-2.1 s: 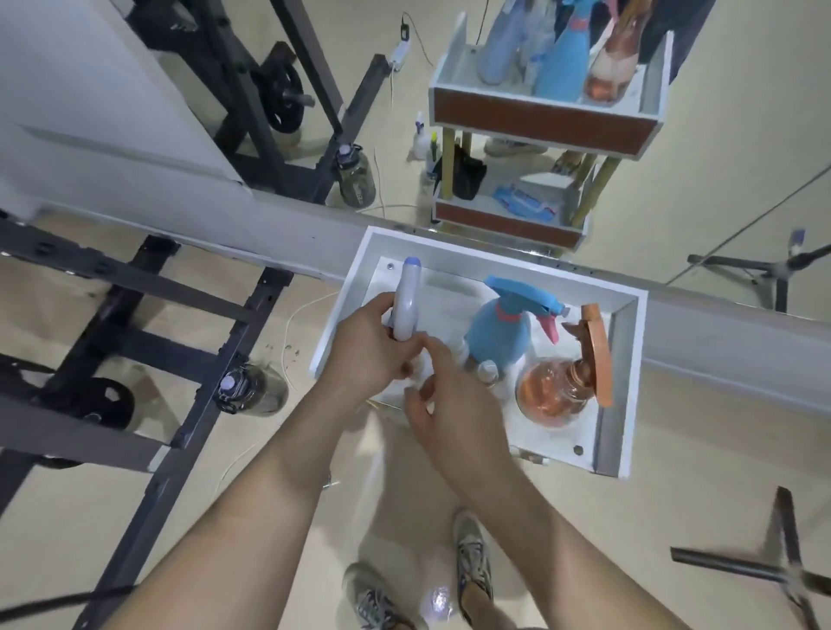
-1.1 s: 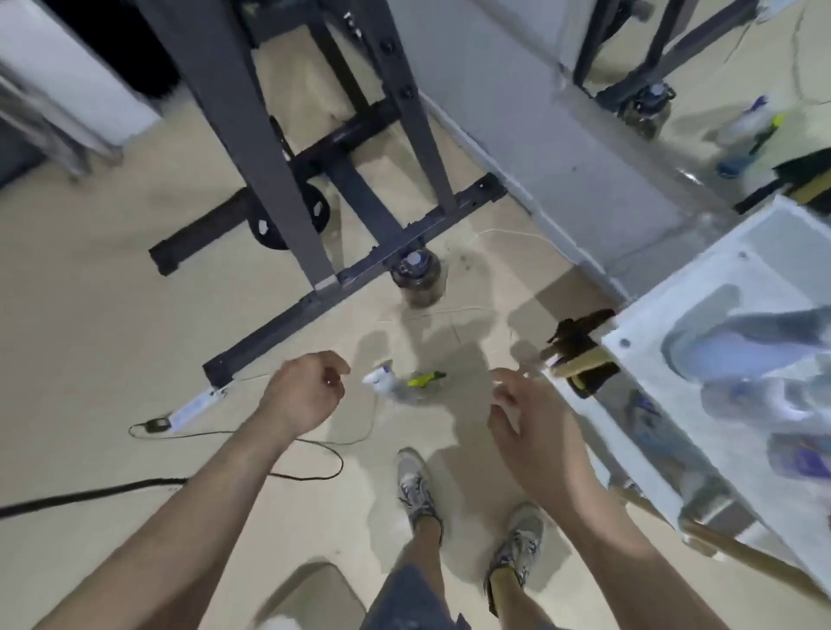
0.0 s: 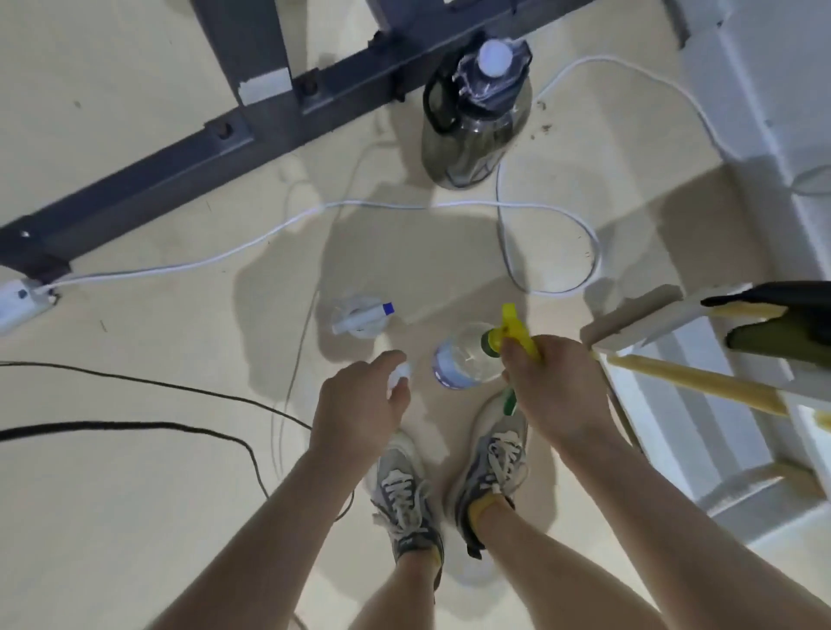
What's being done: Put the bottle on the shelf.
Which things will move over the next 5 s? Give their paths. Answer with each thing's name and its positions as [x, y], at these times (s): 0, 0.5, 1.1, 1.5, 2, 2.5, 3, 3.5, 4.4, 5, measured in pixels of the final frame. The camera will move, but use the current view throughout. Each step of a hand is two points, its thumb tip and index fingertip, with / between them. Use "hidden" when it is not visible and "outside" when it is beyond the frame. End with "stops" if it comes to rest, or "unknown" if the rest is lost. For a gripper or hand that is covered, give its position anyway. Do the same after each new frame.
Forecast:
white trigger spray bottle with blue tip: [362, 317] [362, 317] [362, 317] [362, 317] [362, 317] [362, 317] [427, 283] hidden hidden hidden

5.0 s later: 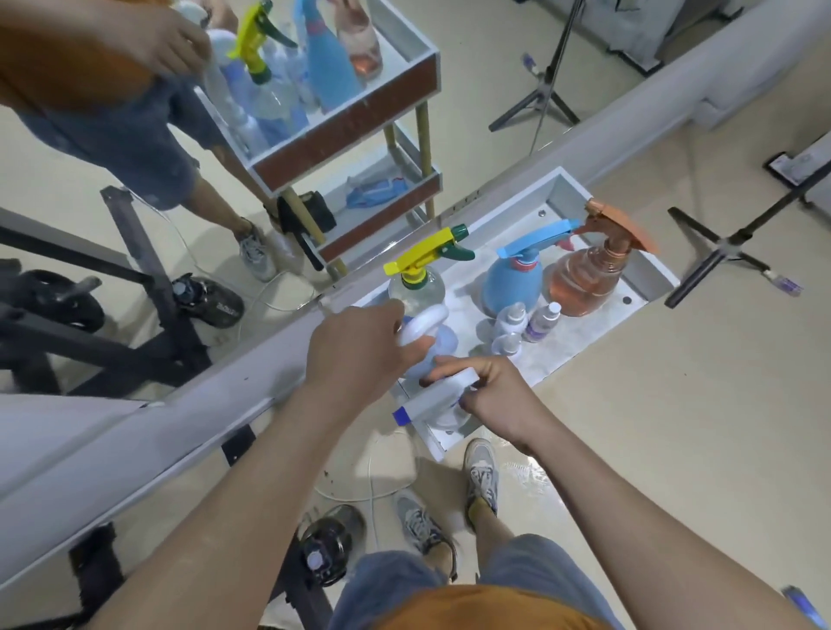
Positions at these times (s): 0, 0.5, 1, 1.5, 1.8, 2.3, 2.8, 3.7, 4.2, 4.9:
lavender trigger spray bottle: [428, 340] [416, 347] [414, 346] [414, 346] [414, 346] [414, 346] [405, 324] [386, 306] [377, 314] [377, 314]
clear spray bottle with yellow trigger head: [417, 286] [417, 286] [417, 286] [447, 267] [469, 207] [469, 207] [469, 207] [469, 207] [474, 249] [462, 247]
white trigger spray bottle with blue tip: [441, 400] [436, 413] [437, 397] [437, 397] [437, 397] [437, 397] [428, 408] [407, 356] [417, 345] [417, 345]
small white mist bottle: hidden hidden [384, 324] [381, 311] [387, 290] [410, 308] [459, 317] stops
left hand: [427, 329]/[383, 340] [413, 347]/[398, 339] [383, 318]/[392, 313] [369, 306]/[380, 300] [393, 280]/[393, 277] [419, 313]/[405, 326] [385, 310]/[380, 290] [390, 291]/[380, 276] [454, 263]/[440, 272] [474, 309]/[475, 313]
right hand: [475, 404]/[426, 386] [445, 420]/[421, 384] [431, 248]/[410, 189] [470, 237]/[433, 236] [410, 278]/[383, 257] [414, 270]/[413, 285] [456, 406]/[418, 383] [425, 353]/[387, 314] [446, 233]/[452, 212] [458, 238]/[423, 222]

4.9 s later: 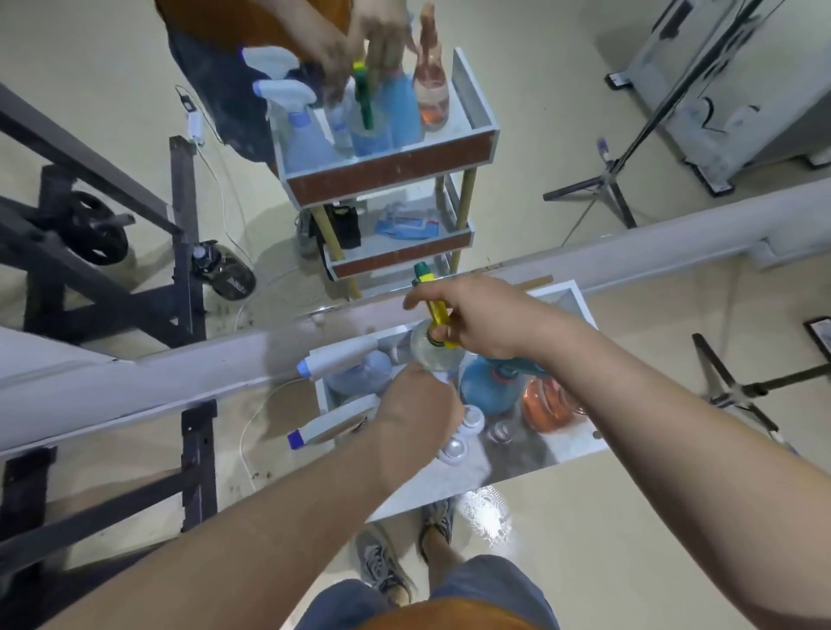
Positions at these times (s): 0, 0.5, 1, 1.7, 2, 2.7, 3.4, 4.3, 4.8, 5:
blue spray bottle with pink trigger: [490, 383] [488, 367] [495, 339] [512, 326] [506, 311] [486, 336] [502, 336] stops
orange translucent spray bottle: [551, 400] [551, 400] [551, 400] [572, 331] [551, 323] [558, 321] stops
small white mist bottle: [470, 420] [470, 420] [470, 420] [470, 420] [470, 420] [470, 420] [470, 420] [572, 386] [596, 361] [597, 358]
small clear mist bottle with purple label: [501, 430] [501, 430] [501, 430] [501, 430] [501, 430] [501, 430] [501, 430] [598, 381] [598, 410] [589, 417]
left hand: [429, 401]/[432, 402] [456, 290]/[417, 289] [448, 305]/[418, 262] [517, 294]/[494, 311] [519, 292]/[498, 309] [439, 302]/[438, 325] [459, 397]/[466, 372] [579, 382]/[576, 376] [609, 359]/[607, 355] [606, 365]/[604, 335]
right hand: [432, 332]/[405, 303] [522, 342]/[497, 339] [526, 307]/[463, 310] [602, 294]/[603, 296] [566, 293]/[565, 291] [506, 295]/[502, 294] [547, 362]/[541, 317] [606, 384]/[597, 370] [602, 422]/[595, 404] [586, 432]/[582, 397]

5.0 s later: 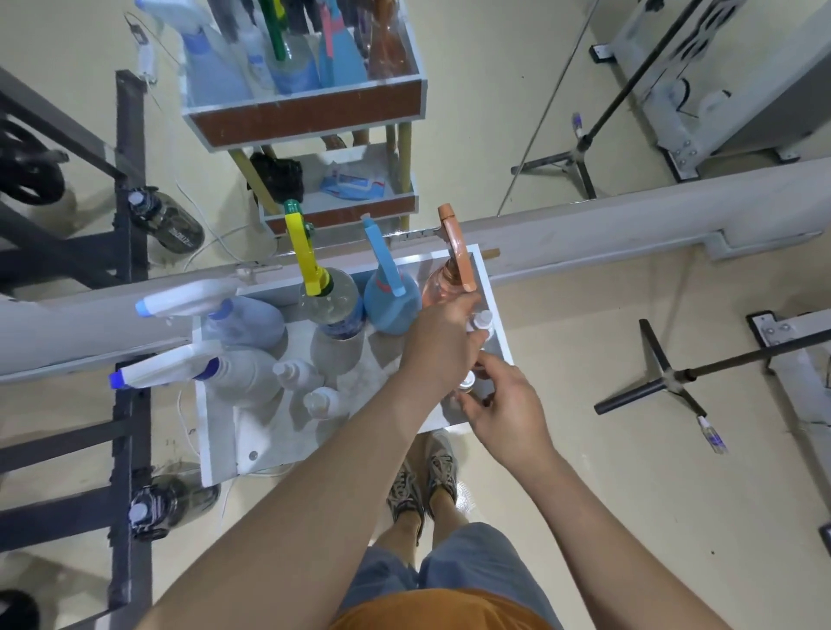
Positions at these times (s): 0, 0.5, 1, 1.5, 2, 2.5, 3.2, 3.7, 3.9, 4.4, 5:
small white mist bottle: [296, 375] [296, 375] [296, 375] [306, 375] [419, 347] [428, 338] [424, 334] [421, 342] [423, 341] [421, 342] [416, 345]
small white mist bottle: [325, 403] [345, 389] [462, 329] [451, 334] stops
small clear mist bottle with purple label: [467, 382] [461, 380] [461, 380] [461, 380] [461, 380] [461, 380] [461, 380] [495, 361] stops
left hand: [480, 329]/[484, 299] [339, 405]/[339, 399] [459, 322]/[460, 323] [302, 397]/[306, 374] [398, 349]/[408, 333] [430, 336]/[433, 319] [432, 337]/[433, 324] [423, 362]/[416, 329] [427, 358]/[420, 330] [423, 358]/[413, 312] [504, 361]/[505, 354]
right hand: [458, 396]/[461, 361] [477, 325]/[469, 311] [489, 330]/[486, 324] [452, 342]/[445, 313] [453, 338]/[447, 318] [485, 327]/[480, 326] [492, 372]/[487, 337] [498, 368]/[493, 362] [492, 364]/[488, 352] [477, 365]/[496, 316] [503, 373]/[499, 361]

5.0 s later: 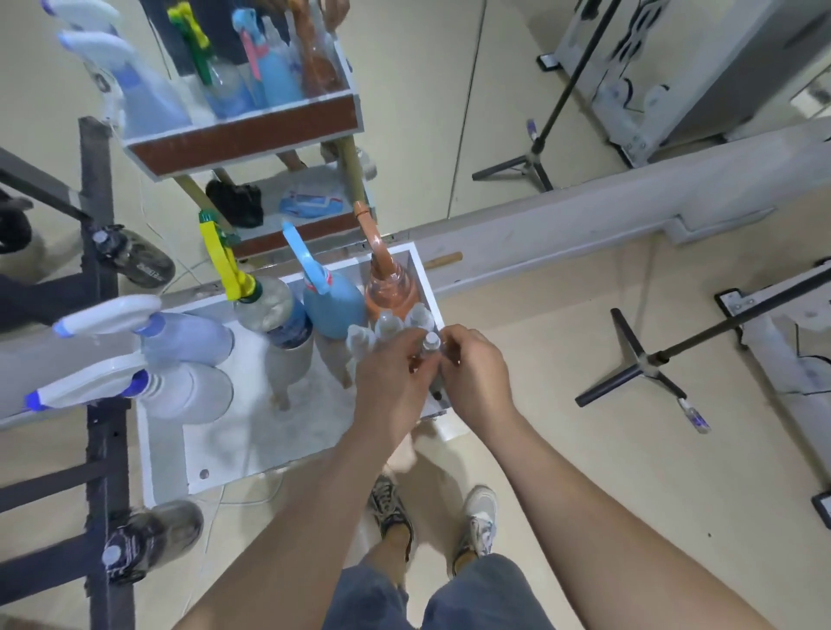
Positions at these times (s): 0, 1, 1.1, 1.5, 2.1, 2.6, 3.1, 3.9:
small clear mist bottle with purple label: [695, 416] [695, 416] [695, 416] [695, 416] [690, 412] [695, 449] [762, 501] [450, 415]
left hand: [436, 348]/[438, 342] [664, 468]/[645, 472] [698, 486]/[687, 487] [717, 482]/[724, 475] [643, 436]/[654, 434] [690, 435]/[682, 426] [763, 480]/[736, 459] [453, 414]/[442, 409]
right hand: [442, 362]/[438, 350] [726, 496]/[709, 488] [757, 508]/[740, 499] [786, 510]/[775, 481] [691, 428]/[698, 418] [700, 453]/[680, 444] [773, 502]/[750, 496] [547, 442]/[541, 423]

